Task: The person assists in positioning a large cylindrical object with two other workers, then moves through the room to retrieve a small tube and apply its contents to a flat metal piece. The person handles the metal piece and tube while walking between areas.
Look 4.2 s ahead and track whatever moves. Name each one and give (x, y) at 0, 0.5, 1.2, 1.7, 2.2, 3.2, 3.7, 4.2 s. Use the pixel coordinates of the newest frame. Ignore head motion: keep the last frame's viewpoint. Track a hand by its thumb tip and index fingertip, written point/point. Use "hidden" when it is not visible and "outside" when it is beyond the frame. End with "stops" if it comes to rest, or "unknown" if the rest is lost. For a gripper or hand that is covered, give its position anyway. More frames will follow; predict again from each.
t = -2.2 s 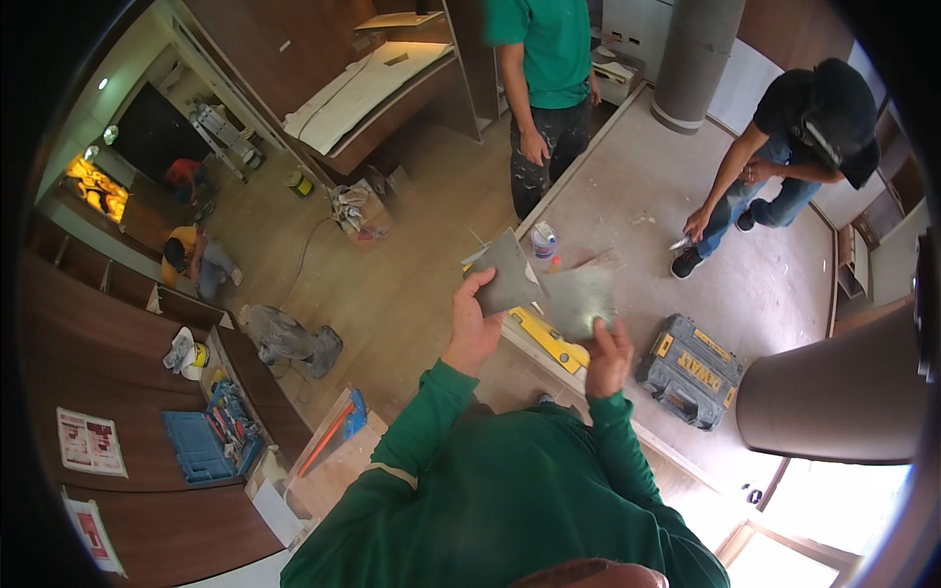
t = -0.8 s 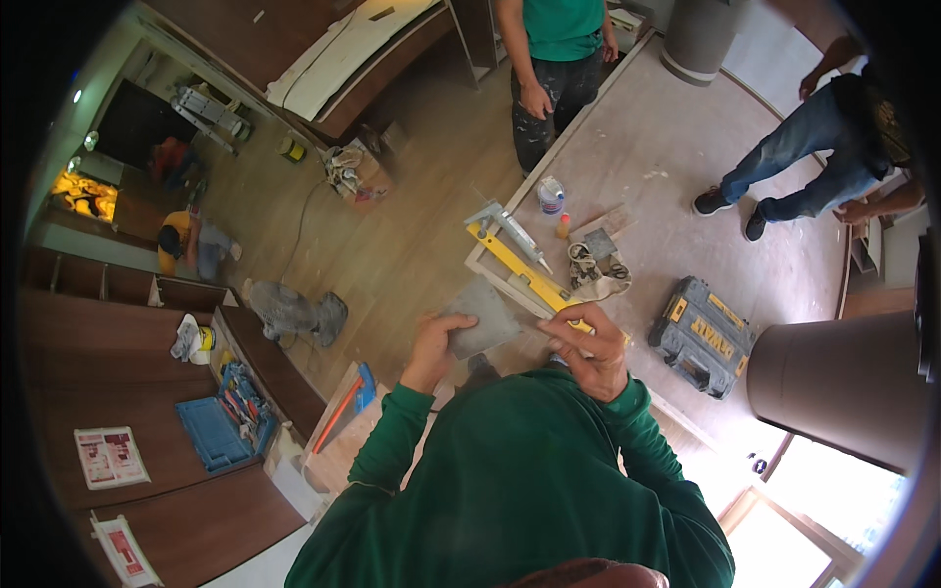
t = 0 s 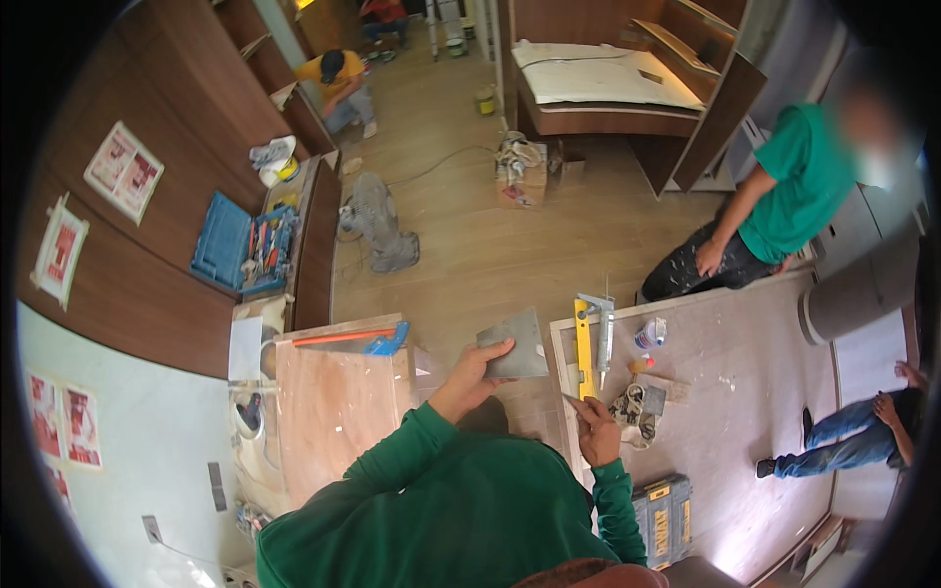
metal scraper plate with a white spot: (515, 345) (442, 300) (413, 211) (417, 158) (397, 104) (382, 75) (356, 73) (333, 72)
plain metal scraper plate: (576, 404) (550, 337) (526, 213) (476, 144) (482, 117) (437, 75) (386, 66) (338, 71)
left hand: (510, 340)/(515, 337) (422, 283)/(441, 287) (387, 201)/(406, 206) (396, 156)/(406, 158) (382, 102)/(390, 104) (374, 74)/(378, 79) (350, 74)/(354, 74) (328, 72)/(331, 74)
right hand: (581, 420)/(574, 401) (548, 339)/(542, 326) (536, 215)/(528, 210) (484, 143)/(477, 142) (482, 114)/(479, 115) (436, 72)/(437, 76) (388, 60)/(390, 64) (343, 67)/(340, 70)

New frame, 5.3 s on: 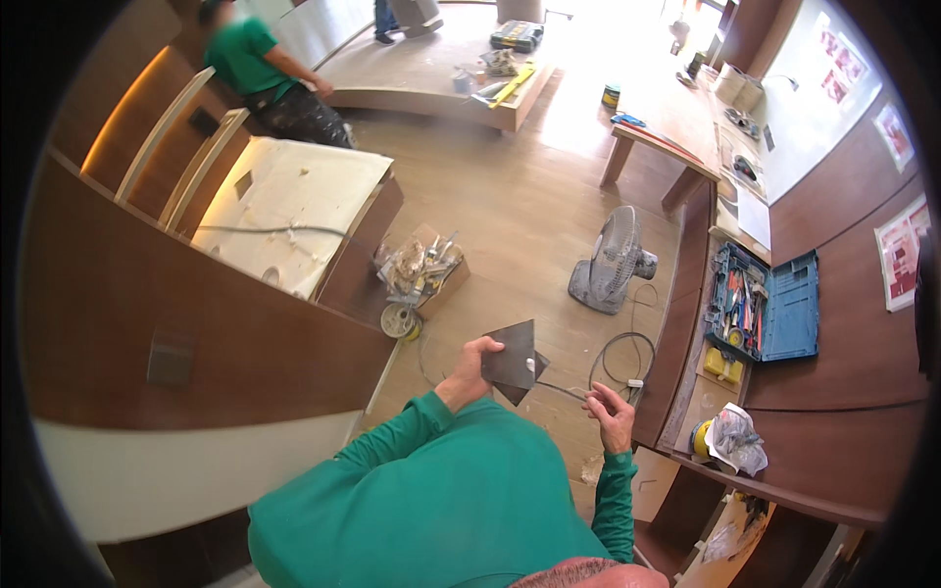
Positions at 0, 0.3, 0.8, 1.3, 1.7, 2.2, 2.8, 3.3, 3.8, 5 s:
metal scraper plate with a white spot: (510, 354) (455, 293) (472, 250) (500, 185) (498, 136) (489, 121) (493, 97) (480, 89) (478, 84) (495, 96)
plain metal scraper plate: (522, 378) (458, 312) (476, 269) (514, 194) (510, 142) (502, 118) hidden hidden hidden (511, 92)
left hand: (498, 344)/(512, 342) (439, 277)/(453, 275) (459, 240)/(469, 244) (482, 179)/(491, 183) (484, 134)/(491, 137) (473, 124)/(479, 125) (482, 96)/(485, 101) (472, 89)/(472, 90) (469, 84)/(469, 84) (486, 98)/(486, 101)
right hand: (593, 399)/(595, 385) (568, 364)/(575, 355) (586, 436)/(587, 439) (644, 207)/(644, 211) (551, 189)/(549, 194) (536, 196)/(532, 200) (535, 183)/(532, 190) (527, 169)/(527, 175) (520, 167)/(521, 173) (525, 151)/(525, 154)

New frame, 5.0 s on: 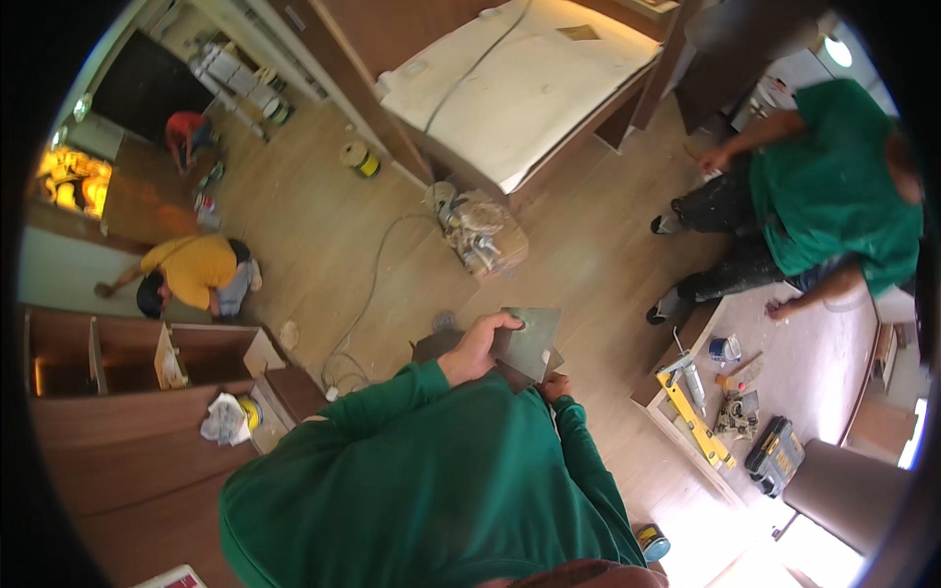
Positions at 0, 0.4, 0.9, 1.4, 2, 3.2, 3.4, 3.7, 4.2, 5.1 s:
metal scraper plate with a white spot: (528, 340) (439, 289) (387, 319) (422, 369) (430, 364) (440, 368) (440, 366) (438, 365) (438, 361) (448, 359)
plain metal scraper plate: (526, 367) (447, 311) hidden hidden hidden hidden hidden hidden hidden hidden
caulking gun with a white cartridge: (462, 247) (462, 247) (462, 247) (462, 247) (462, 247) (481, 206) (487, 198) (486, 207) (479, 223) (474, 229)
stained beige rag: (479, 219) (479, 219) (479, 219) (464, 202) (465, 200) (417, 205) (417, 205) (417, 205) (417, 205) hidden
left hand: (519, 320)/(528, 324) (425, 273)/(440, 276) (376, 312)/(384, 314) (411, 369)/(418, 369) (420, 364)/(426, 364) (430, 370)/(434, 370) (432, 368)/(436, 367) (429, 368)/(433, 366) (431, 363)/(435, 363) (437, 363)/(444, 363)
right hand: (538, 377)/(540, 378) (558, 387)/(557, 389) (508, 303)/(511, 307) (479, 232)/(483, 204) (510, 215)/(515, 203) (492, 225)/(498, 204) (494, 220)/(505, 200) (495, 228)/(505, 206) (486, 237)/(501, 218) (479, 228)/(486, 218)

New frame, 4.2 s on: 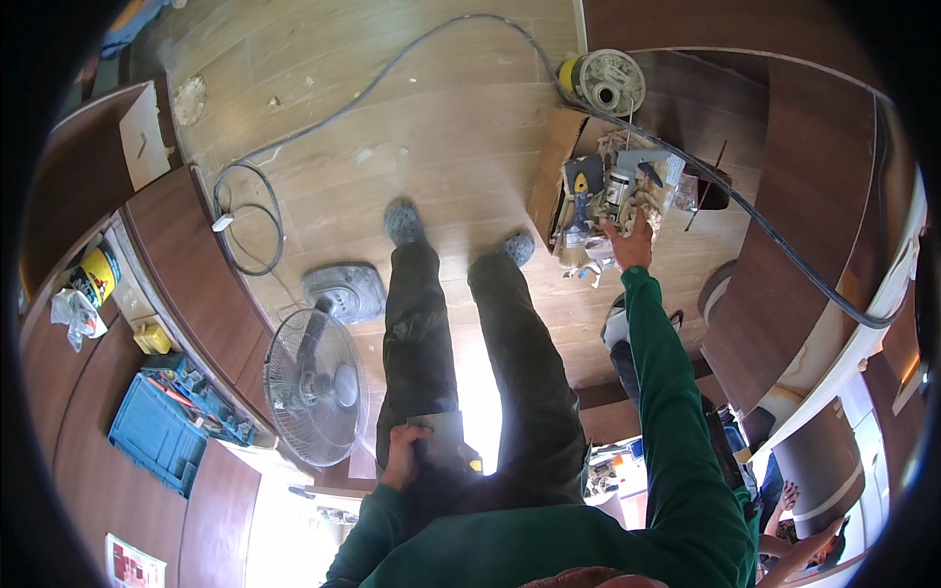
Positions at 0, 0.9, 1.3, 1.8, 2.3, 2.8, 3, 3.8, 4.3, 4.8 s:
metal scraper plate with a white spot: (438, 438) (447, 423) (451, 427) (257, 430) (114, 365) hidden hidden hidden hidden hidden
caulking gun with a white cartridge: (619, 196) (600, 182) (593, 204) hidden hidden hidden hidden hidden hidden hidden
left hand: (425, 432)/(430, 431) (429, 419)/(437, 417) (421, 424)/(435, 416) (227, 433)/(238, 410) (117, 386)/(117, 363) unknown
right hand: (605, 221)/(641, 209) (607, 188)/(624, 180) (552, 279)/(549, 272) (584, 205)/(582, 201) (342, 224)/(358, 181) unknown

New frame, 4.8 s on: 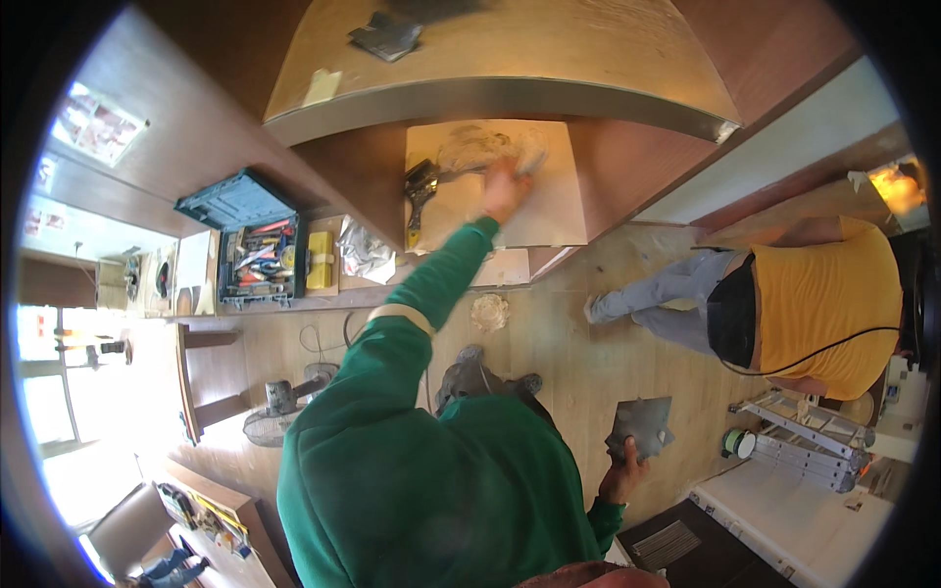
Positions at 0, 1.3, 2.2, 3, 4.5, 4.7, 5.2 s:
metal scraper plate with a white spot: (641, 425) (589, 459) (582, 458) (594, 451) (699, 425) (722, 424) (763, 423)
plain metal scraper plate: (640, 437) (583, 469) (578, 469) (591, 461) (693, 434) (717, 432) (759, 428)
crumpled clear plastic bag: (526, 165) (557, 271) (530, 140) (511, 160) hidden hidden hidden
left hand: (526, 177)/(519, 160) (548, 273)/(563, 258) (525, 165)/(518, 148) (520, 250)/(520, 225) (677, 408)/(668, 408) (717, 413)/(709, 416) (765, 415)/(758, 419)
right hand: (633, 441)/(636, 432) (579, 470)/(582, 471) (572, 469)/(576, 466) (584, 462)/(587, 455) (690, 435)/(685, 430) (714, 434)/(710, 429) (758, 427)/(753, 425)

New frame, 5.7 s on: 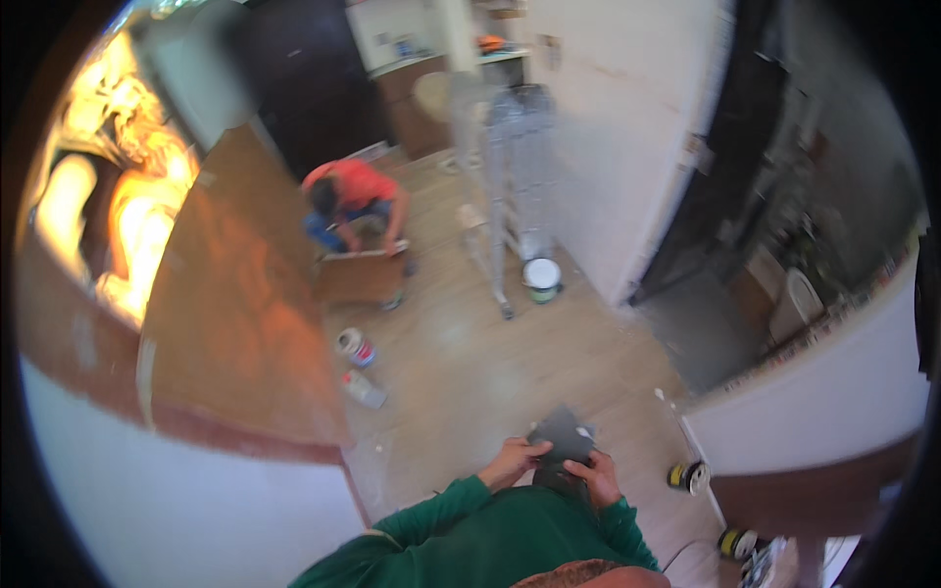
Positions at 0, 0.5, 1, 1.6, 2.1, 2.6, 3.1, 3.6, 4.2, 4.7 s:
metal scraper plate with a white spot: (562, 437) (584, 317) (661, 262) (720, 235) (778, 222) (807, 207) (798, 219) (811, 226) (808, 224) (832, 229)
plain metal scraper plate: (563, 421) (588, 323) (668, 276) (723, 241) (778, 227) hidden hidden hidden hidden hidden
small white tube: hidden hidden hidden (870, 302) (870, 302) (870, 302) (870, 302) (868, 320) (886, 311) (847, 255)
left hand: (545, 442)/(544, 447) (576, 317)/(577, 321) (652, 251)/(650, 255) (713, 229)/(713, 230) (772, 217)/(772, 218) (805, 203)/(806, 207) (798, 214)/(795, 218) (811, 221)/(809, 224) (807, 220)/(807, 222) (832, 222)/(832, 229)
right hand: (567, 463)/(564, 451) (646, 341)/(642, 331) (663, 437)/(665, 436) (681, 388)/(671, 391) (718, 353)/(711, 359) (792, 299)/(789, 302) (867, 309)/(865, 312) (866, 320)/(868, 326) (883, 312)/(886, 316) (846, 258)/(848, 260)

